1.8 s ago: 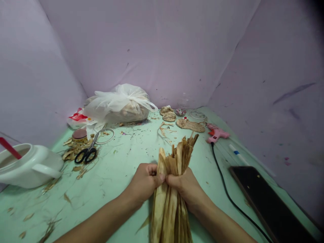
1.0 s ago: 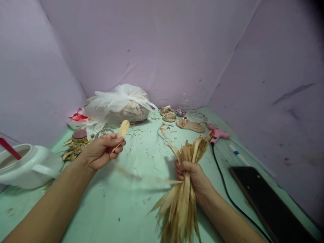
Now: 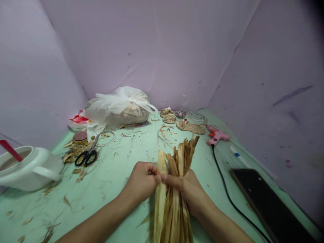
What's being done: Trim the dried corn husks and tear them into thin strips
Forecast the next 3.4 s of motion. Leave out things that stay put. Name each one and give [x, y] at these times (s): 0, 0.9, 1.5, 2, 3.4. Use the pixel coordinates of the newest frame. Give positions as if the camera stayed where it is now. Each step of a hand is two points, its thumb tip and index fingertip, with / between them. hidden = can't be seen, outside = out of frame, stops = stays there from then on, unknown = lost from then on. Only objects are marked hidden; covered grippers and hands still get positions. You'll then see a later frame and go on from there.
bundle of dried corn husks: [176, 197] [181, 196] [175, 195] [182, 187] [90, 160]
thin corn husk strip: hidden [128, 169] [163, 185] hidden hidden
left hand: [163, 179]/[159, 182] [129, 146]/[129, 142] [167, 177]/[165, 187] unknown
right hand: [162, 178]/[163, 171] [174, 166]/[176, 164] [166, 174]/[162, 168] [171, 168]/[174, 166] [161, 209]/[156, 206]

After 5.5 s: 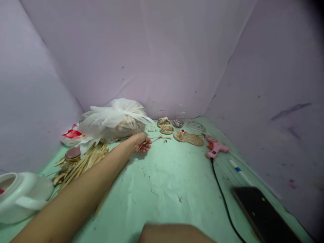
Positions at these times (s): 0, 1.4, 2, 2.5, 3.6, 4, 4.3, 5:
right hand: [120, 242]/[114, 230] [158, 142]/[157, 144] [159, 142]/[159, 143] [159, 144]/[159, 144] [160, 145]/[160, 146] [161, 147]/[160, 145] [162, 147]/[160, 144] [165, 145]/[161, 144]

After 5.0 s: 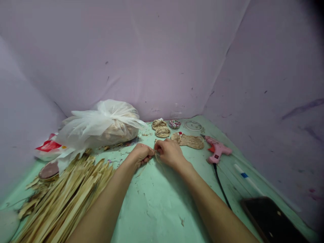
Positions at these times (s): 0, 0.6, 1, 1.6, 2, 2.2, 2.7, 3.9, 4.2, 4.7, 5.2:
thin corn husk strip: hidden hidden hidden hidden [95, 211] [117, 202] [138, 175] [140, 187] [139, 183] [140, 182] [160, 182]
left hand: [155, 151]/[155, 151] [155, 154]/[155, 155] [150, 154]/[150, 155] [102, 190]/[103, 194] [109, 179]/[107, 183] [129, 173]/[128, 177] [149, 160]/[151, 159] [154, 158]/[155, 156] [156, 153]/[154, 158] [155, 156]/[155, 156] unknown
right hand: [161, 152]/[156, 150] [154, 153]/[155, 152] [155, 153]/[156, 152] [158, 156]/[158, 158] [157, 155]/[159, 157] [154, 152]/[155, 154] [154, 151]/[154, 151] unknown

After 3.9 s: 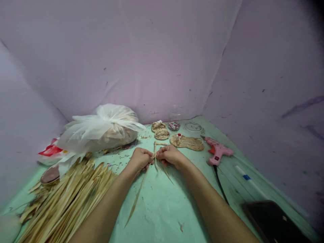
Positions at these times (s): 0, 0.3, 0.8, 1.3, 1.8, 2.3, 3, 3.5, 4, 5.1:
thin corn husk strip: [139, 190] [138, 187] [139, 186] [158, 185] [159, 185] [161, 186] [167, 194] [163, 200] [184, 180] [176, 179]

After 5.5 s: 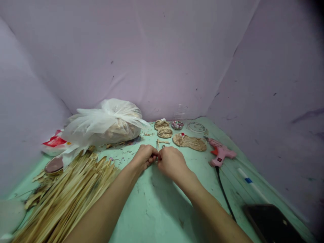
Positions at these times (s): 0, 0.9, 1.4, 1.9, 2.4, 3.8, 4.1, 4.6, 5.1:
thin corn husk strip: [179, 180] [182, 185] [174, 188] [174, 191] [177, 192] [181, 189] [179, 189] [181, 192] [183, 197]
thin corn husk strip: hidden hidden hidden hidden hidden [140, 176] [141, 176] [170, 177] [179, 177]
left hand: [160, 151]/[158, 151] [157, 158]/[158, 158] [152, 158]/[155, 160] [118, 155]/[120, 156] [112, 172]/[110, 173] [157, 157]/[156, 159] [156, 159]/[155, 159] [155, 158]/[157, 158] [158, 158]/[158, 156]
right hand: [160, 161]/[159, 160] [160, 155]/[160, 157] [159, 154]/[160, 157] [158, 155]/[159, 157] [157, 155]/[161, 158] [158, 155]/[158, 156] [156, 155]/[157, 156] [156, 151]/[155, 151] [157, 147]/[156, 146]

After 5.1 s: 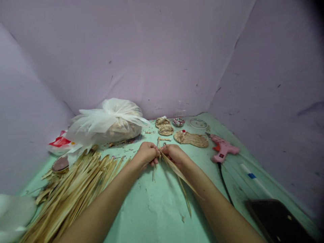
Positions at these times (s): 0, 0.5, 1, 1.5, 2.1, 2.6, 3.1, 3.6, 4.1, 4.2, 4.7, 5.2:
thin corn husk strip: [184, 192] [186, 191] [186, 188] hidden hidden [180, 174] [175, 183] [177, 182] [178, 181] [179, 181] hidden hidden
thin corn husk strip: [180, 173] [182, 176] [181, 177] [174, 174] [177, 188] [139, 185] [140, 186] [143, 198] [144, 187] [143, 188] [155, 188] [158, 188]
left hand: [159, 156]/[159, 153] [160, 154]/[159, 153] [159, 154]/[157, 155] [158, 154]/[156, 154] [159, 154]/[156, 156] [157, 155]/[155, 155] [156, 157]/[156, 157] [158, 162]/[159, 162] [153, 151]/[156, 152] [156, 154]/[159, 157] [158, 158]/[155, 158] [160, 155]/[155, 157]
right hand: [158, 145]/[157, 144] [157, 147]/[156, 149] [159, 152]/[161, 154] [163, 153]/[161, 156] [159, 158]/[159, 159] [169, 144]/[166, 146] [158, 157]/[159, 158] [156, 152]/[156, 152] [158, 154]/[158, 157] [159, 156]/[159, 158] [162, 156]/[158, 157] [161, 158]/[161, 160]

